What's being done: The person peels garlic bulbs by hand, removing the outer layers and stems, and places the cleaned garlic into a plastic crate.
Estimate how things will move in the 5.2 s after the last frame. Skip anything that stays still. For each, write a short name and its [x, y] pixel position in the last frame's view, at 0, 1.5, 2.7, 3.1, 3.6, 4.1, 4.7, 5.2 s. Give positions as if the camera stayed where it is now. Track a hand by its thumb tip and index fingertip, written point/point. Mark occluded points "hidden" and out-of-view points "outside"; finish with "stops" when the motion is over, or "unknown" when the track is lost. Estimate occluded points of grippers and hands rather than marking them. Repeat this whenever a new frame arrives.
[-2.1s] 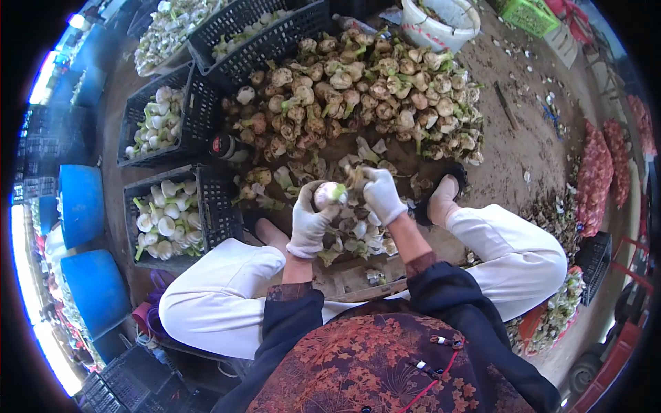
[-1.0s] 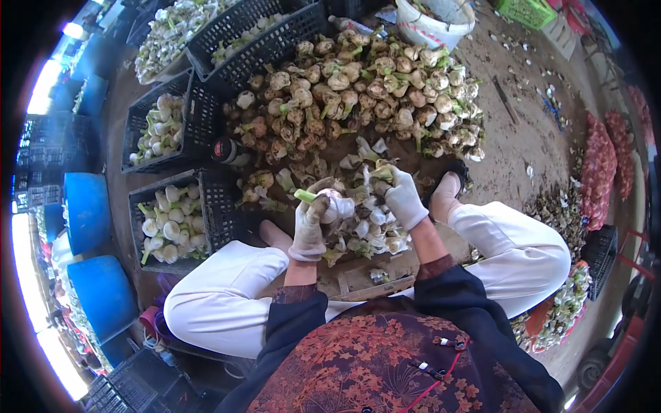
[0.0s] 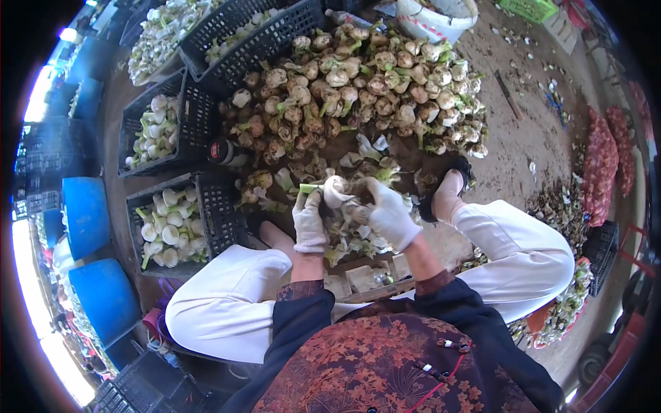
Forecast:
garlic bulb: [336, 191] [341, 189] [332, 214] [269, 164] hidden hidden hidden hidden
garlic bulb: hidden hidden hidden hidden [337, 124] [329, 171] [336, 191] [326, 207]
left hand: [315, 190]/[318, 184] [353, 205]/[332, 172] [334, 207]/[331, 203] [258, 175]/[259, 174] [302, 173]/[303, 167] [338, 186]/[323, 155] [337, 207]/[326, 172] [302, 190]/[327, 188]
right hand: [352, 207]/[359, 184] [343, 179]/[342, 172] [360, 183]/[353, 183] [384, 189]/[383, 171] [331, 131]/[337, 119] [351, 164]/[350, 154] [345, 177]/[343, 177] [359, 212]/[350, 201]

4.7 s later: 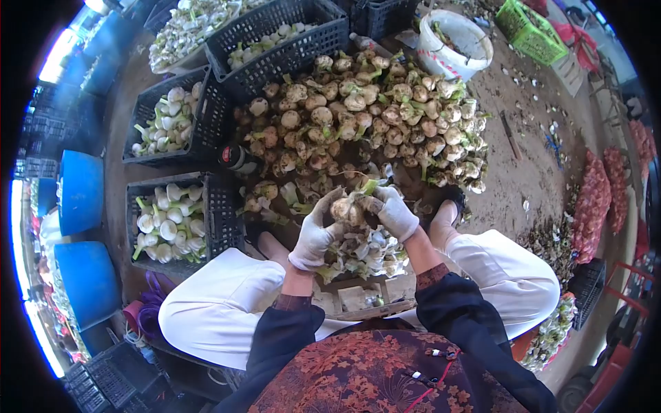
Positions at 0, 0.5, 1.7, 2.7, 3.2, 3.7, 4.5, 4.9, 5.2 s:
garlic bulb: [348, 211] [335, 225] [312, 212] hidden hidden hidden hidden hidden hidden
garlic bulb: hidden hidden hidden [327, 198] [318, 210] [323, 227] [338, 227] [334, 240] [341, 226]
left hand: [349, 226]/[340, 192] [315, 206]/[338, 207] [289, 214]/[297, 213] [311, 215]/[301, 201] [323, 220]/[310, 197] [301, 212]/[326, 210] [335, 219]/[335, 209] [317, 223]/[334, 220] [323, 218]/[327, 214]
right hand: [359, 199]/[355, 199] [367, 233]/[359, 222] [360, 214]/[365, 184] [322, 189]/[327, 183] [326, 202]/[323, 200] [346, 232]/[344, 224] [356, 234]/[345, 232] [381, 195]/[373, 186] [382, 181]/[367, 182]

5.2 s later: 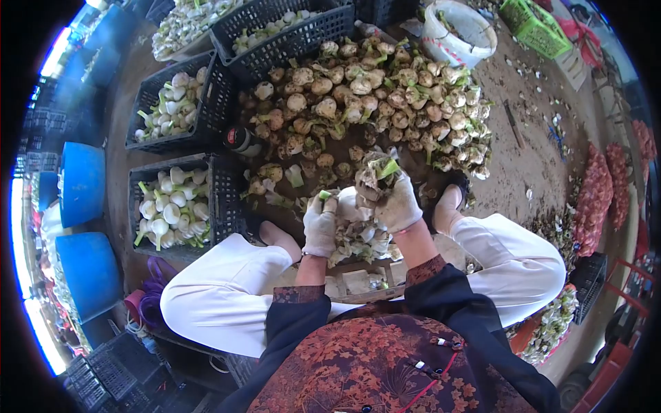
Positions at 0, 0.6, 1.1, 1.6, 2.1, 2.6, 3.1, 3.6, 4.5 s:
garlic bulb: [349, 203] [338, 200] [339, 198] [341, 199] [313, 194] hidden hidden hidden hidden
garlic bulb: hidden hidden hidden hidden hidden hidden [345, 176] [343, 192] [344, 205]
left hand: [330, 196]/[334, 192] [332, 198]/[324, 201] [340, 200]/[332, 197] [328, 201]/[327, 190] [291, 193]/[304, 182] [284, 182]/[287, 173] [343, 191]/[336, 171] [358, 207]/[331, 173] [326, 190]/[344, 190]
right hand: [390, 157]/[376, 158] [356, 216]/[357, 211] [350, 213]/[353, 213] [371, 192]/[369, 179] [365, 191]/[364, 183] [350, 153]/[353, 149] [360, 174]/[357, 167] [346, 191]/[343, 180] [356, 210]/[351, 197]

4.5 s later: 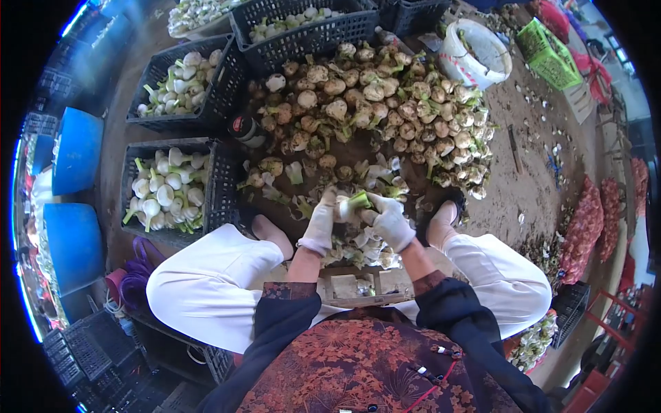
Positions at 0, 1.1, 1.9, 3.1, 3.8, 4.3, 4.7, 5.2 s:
garlic bulb: [346, 209] [239, 109] hidden hidden hidden hidden hidden hidden
garlic bulb: hidden hidden [352, 187] [350, 212] [317, 188] hidden hidden hidden
garlic bulb: hidden hidden hidden hidden hidden hidden [328, 180] [347, 191]
left hand: [329, 192]/[347, 194] [223, 131]/[236, 122] [359, 206]/[347, 174] [330, 202]/[334, 198] [296, 189]/[302, 185] [211, 103]/[230, 98] [318, 197]/[311, 174] [347, 196]/[345, 179]
right hand: [359, 216]/[355, 203] [392, 187]/[392, 169] [364, 181]/[358, 177] [385, 191]/[385, 187] [408, 181]/[406, 176] [354, 184]/[354, 179] [344, 174]/[338, 167] [359, 188]/[354, 185]

